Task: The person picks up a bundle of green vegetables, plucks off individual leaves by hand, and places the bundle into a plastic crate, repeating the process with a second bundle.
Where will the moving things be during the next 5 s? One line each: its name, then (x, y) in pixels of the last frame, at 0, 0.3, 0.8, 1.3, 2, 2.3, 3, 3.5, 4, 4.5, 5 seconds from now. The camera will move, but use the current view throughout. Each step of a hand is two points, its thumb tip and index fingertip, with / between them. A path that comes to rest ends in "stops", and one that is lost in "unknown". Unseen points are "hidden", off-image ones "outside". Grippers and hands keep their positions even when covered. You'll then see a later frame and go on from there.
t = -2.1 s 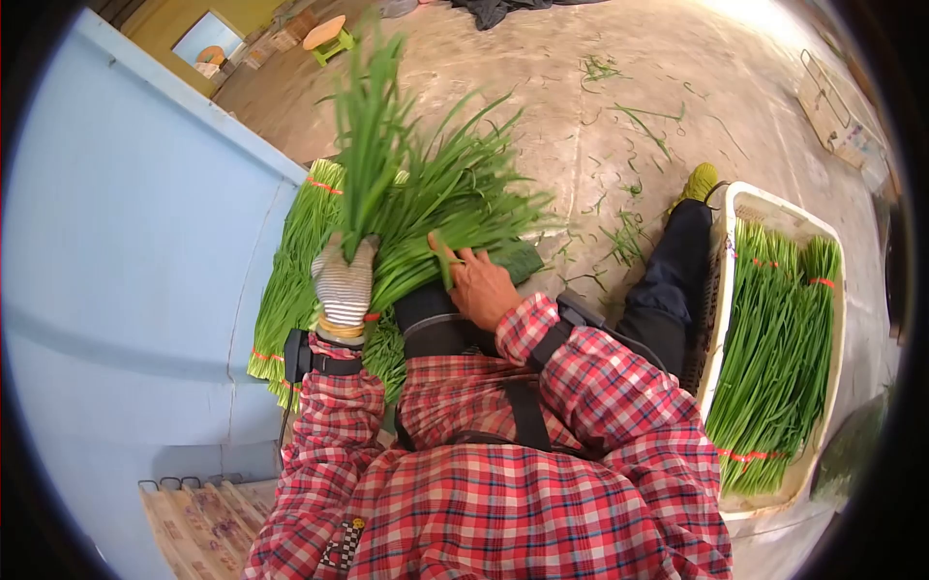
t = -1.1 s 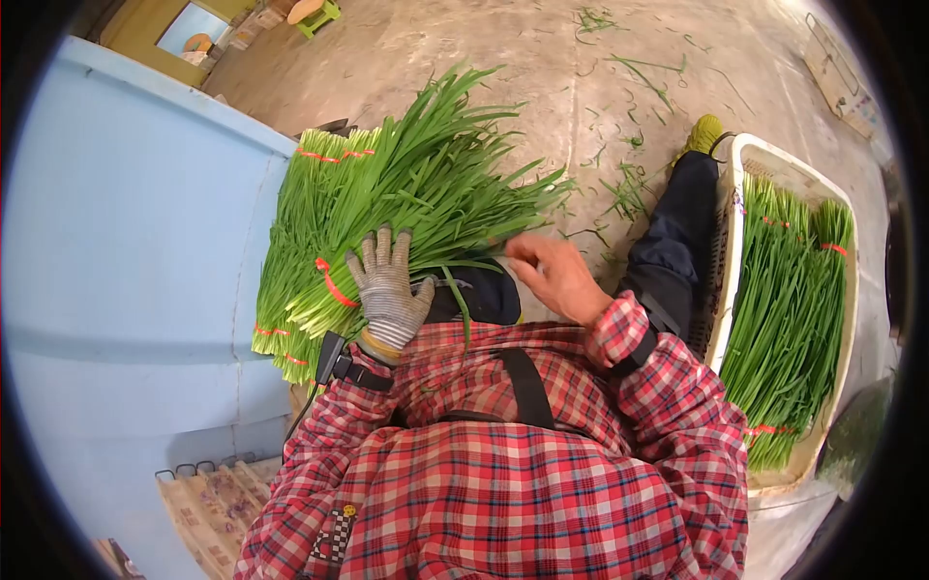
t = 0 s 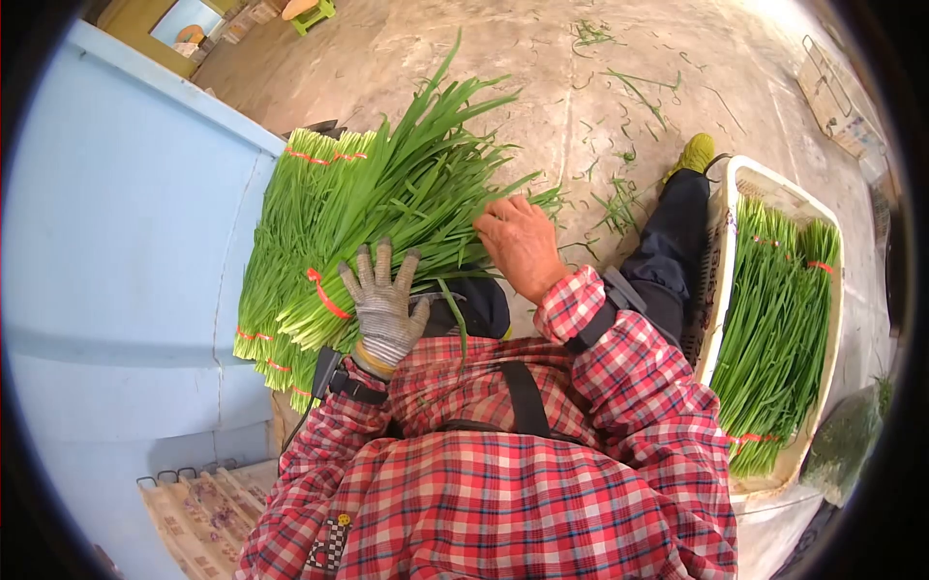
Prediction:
bundle of green chives with red band: (392, 220) (390, 224) (393, 225) (395, 228) (389, 227) (395, 225) (381, 237) (381, 214) (419, 249) (401, 244) (410, 231)
left hand: (424, 301)/(410, 253) (420, 303)/(412, 263) (423, 303)/(417, 269) (420, 304)/(415, 274) (402, 299)/(397, 268) (405, 299)/(399, 267) (402, 299)/(394, 268) (419, 321)/(413, 291) (378, 304)/(376, 287) (355, 274)/(347, 244) (392, 272)/(374, 229)
right hand: (487, 236)/(485, 229) (546, 248)/(532, 232) (503, 219)/(501, 208) (509, 220)/(506, 211) (547, 229)/(540, 215) (504, 223)/(506, 213) (537, 243)/(530, 246) (395, 244)/(372, 216) (434, 304)/(415, 269) (434, 316)/(421, 255) (472, 262)/(469, 223)

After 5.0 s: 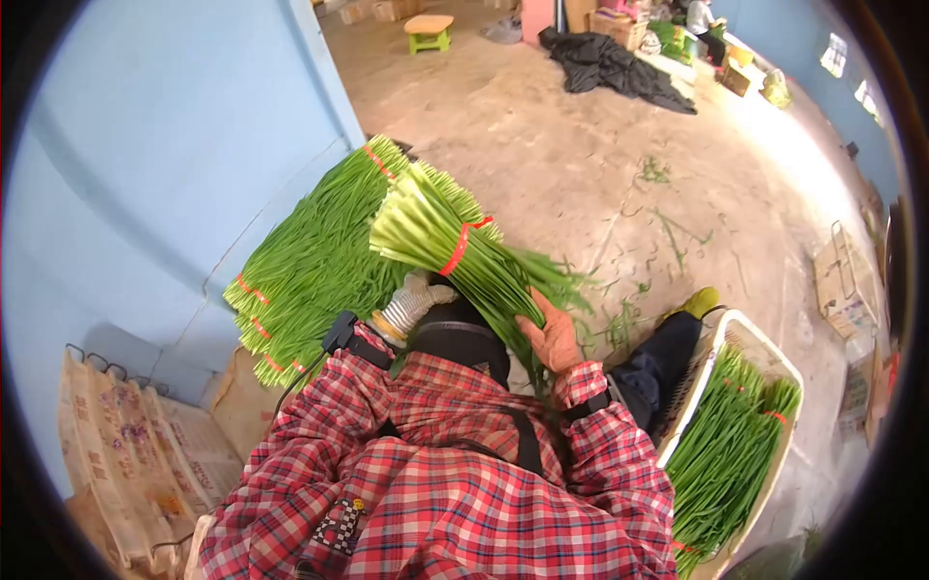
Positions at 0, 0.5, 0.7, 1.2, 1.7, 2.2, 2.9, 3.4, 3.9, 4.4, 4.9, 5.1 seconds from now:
bundle of green chives with red band: (482, 273) (571, 276) (643, 272) hidden (762, 449) (752, 436) (756, 420) (750, 419) (747, 417) (754, 414) stops
left hand: (452, 298)/(446, 257) (543, 263)/(552, 247) (632, 284)/(630, 222) (657, 316)/(666, 275) (525, 306)/(523, 296) (523, 335)/(528, 326) (529, 344)/(530, 330) (524, 344)/(525, 334) (530, 346)/(531, 338) (533, 344)/(535, 337) (529, 345)/(533, 335) (520, 344)/(525, 333)
right hand: (523, 317)/(531, 287) (624, 321)/(648, 287) (610, 332)/(698, 278) (818, 510)/(845, 470) (748, 441)/(777, 433) (741, 431)/(765, 425) (779, 390)/(776, 395) (773, 384)/(769, 388) (775, 378)/(773, 381) (761, 375)/(779, 375) stops

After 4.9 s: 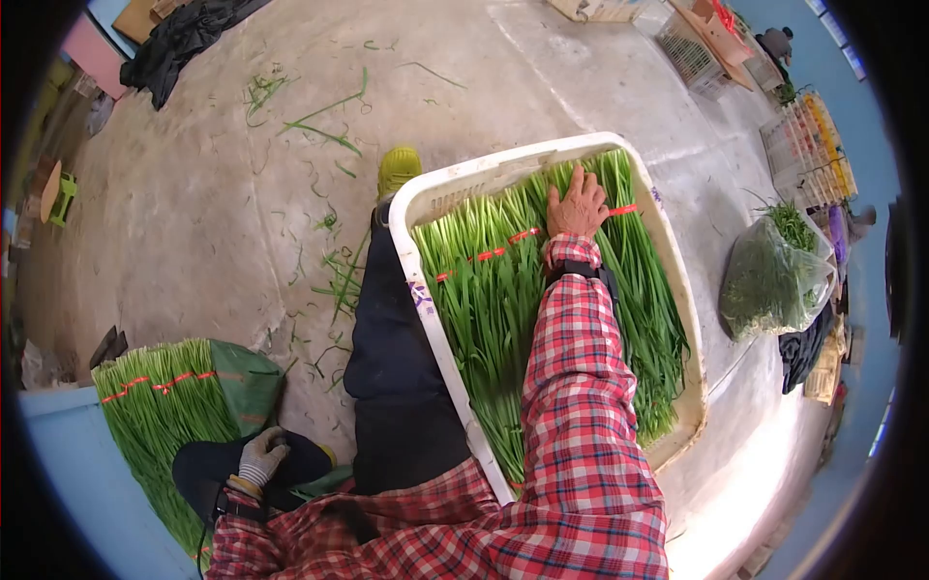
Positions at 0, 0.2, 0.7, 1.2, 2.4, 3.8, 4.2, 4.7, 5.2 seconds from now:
bundle of green chives with red band: (584, 261) (591, 261) (582, 262) (573, 261) (605, 306) (595, 329) stops
left hand: (283, 451)/(279, 432) (280, 456)/(275, 436) (285, 453)/(278, 435) (288, 453)/(281, 435) (281, 451)/(280, 433) (251, 450)/(254, 442) (235, 578)/(230, 578) (263, 569)/(260, 572) (225, 556)/(210, 555)
right hand: (554, 191)/(579, 167) (559, 190)/(581, 165) (569, 177)/(571, 174) (551, 174)/(560, 165) (602, 270)/(613, 259) (349, 419)/(341, 420) (345, 412)/(342, 402) (357, 405)/(355, 395) (337, 432)/(342, 424)

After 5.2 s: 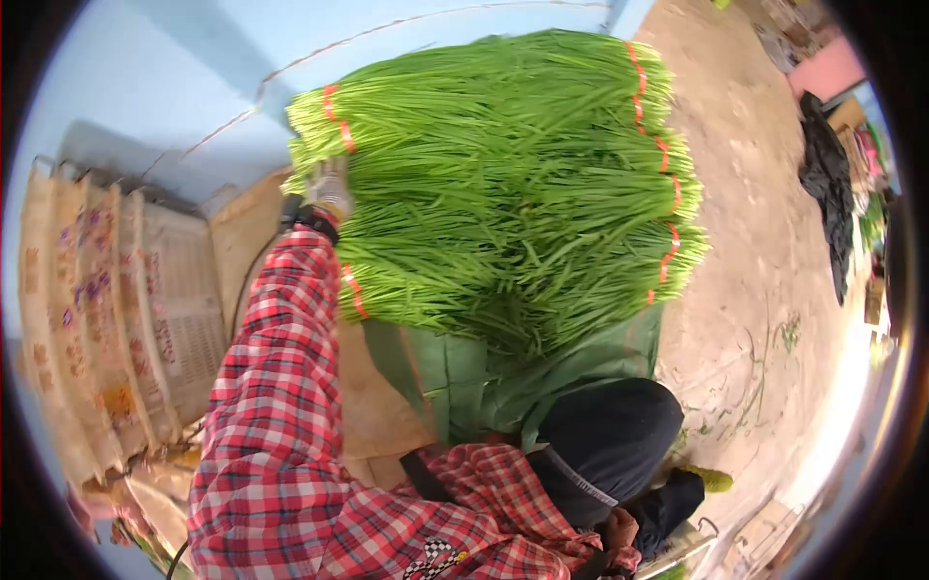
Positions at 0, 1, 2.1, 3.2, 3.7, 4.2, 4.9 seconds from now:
bundle of green chives with red band: (409, 200) (444, 225) (669, 507) (661, 512) (666, 506) (658, 499) (684, 540)
left hand: (344, 196)/(340, 156) (351, 238)/(361, 228) (641, 480)/(637, 469) (623, 482)/(625, 486) (623, 478)/(628, 476) (604, 469)/(612, 461) (664, 516)/(676, 482)
right hand: (613, 514)/(613, 511) (609, 513)/(612, 505) (628, 566)/(632, 558) outside/(696, 574) outside/(724, 574) (696, 558)/(686, 555) (606, 563)/(658, 546)

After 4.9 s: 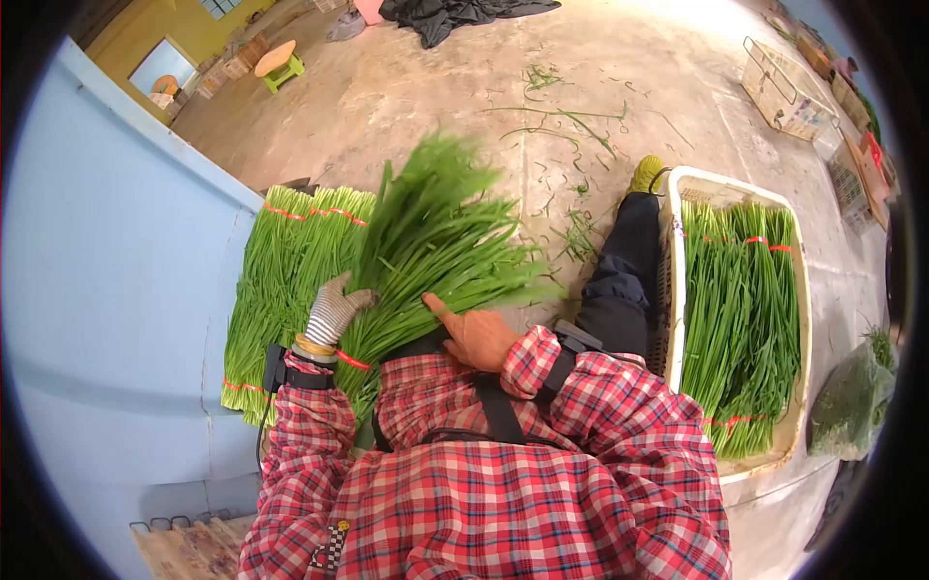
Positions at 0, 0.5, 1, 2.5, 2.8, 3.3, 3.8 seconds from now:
bundle of green chives with red band: (418, 268) (405, 273) (392, 272) (375, 261) (376, 262) (391, 265) (373, 245)
left hand: (369, 292)/(361, 280) (356, 295)/(359, 283) (341, 301)/(347, 288) (344, 305)/(340, 294) (338, 301)/(335, 292) (353, 308)/(330, 287) (367, 304)/(354, 265)
right hand: (452, 342)/(432, 292) (455, 350)/(432, 298) (452, 354)/(425, 302) (385, 229)/(378, 207) (417, 246)/(420, 245) (412, 344)/(413, 333) (407, 329)/(402, 317)

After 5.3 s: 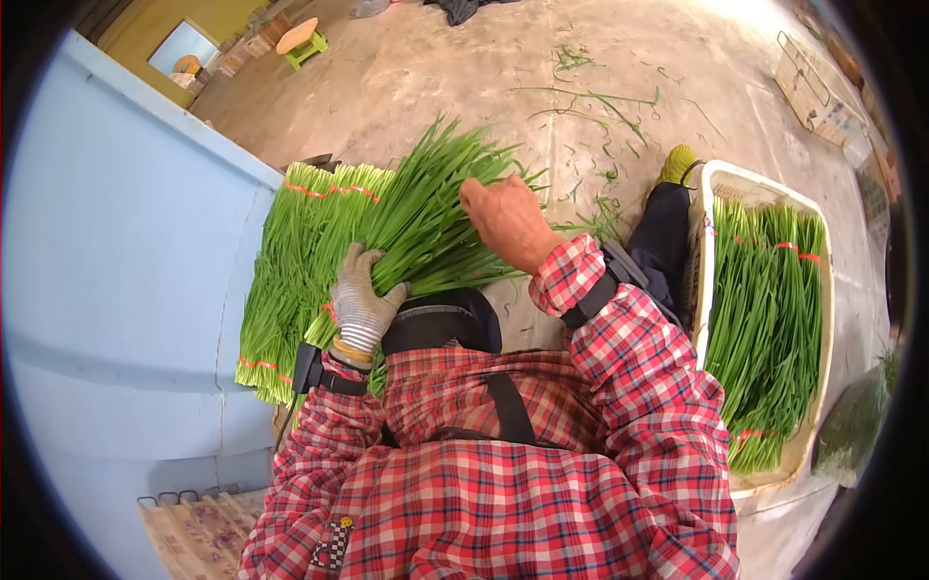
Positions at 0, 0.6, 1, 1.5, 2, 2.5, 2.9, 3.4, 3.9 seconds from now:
bundle of green chives with red band: (414, 235) (402, 245) (406, 245) (402, 256) (409, 254) stops
left hand: (401, 284)/(375, 254) (394, 292)/(363, 254) (405, 314)/(383, 269) (387, 326)/(383, 287) (382, 332)/(380, 303) (376, 335)/(378, 307) stops
right hand: (470, 211)/(471, 206) (571, 188)/(575, 180) (457, 284)/(430, 252) (535, 296)/(522, 284) (576, 230)/(566, 221) (495, 250)/(494, 238) (595, 199)/(589, 183) (514, 194)/(505, 190) (508, 207)/(506, 207)

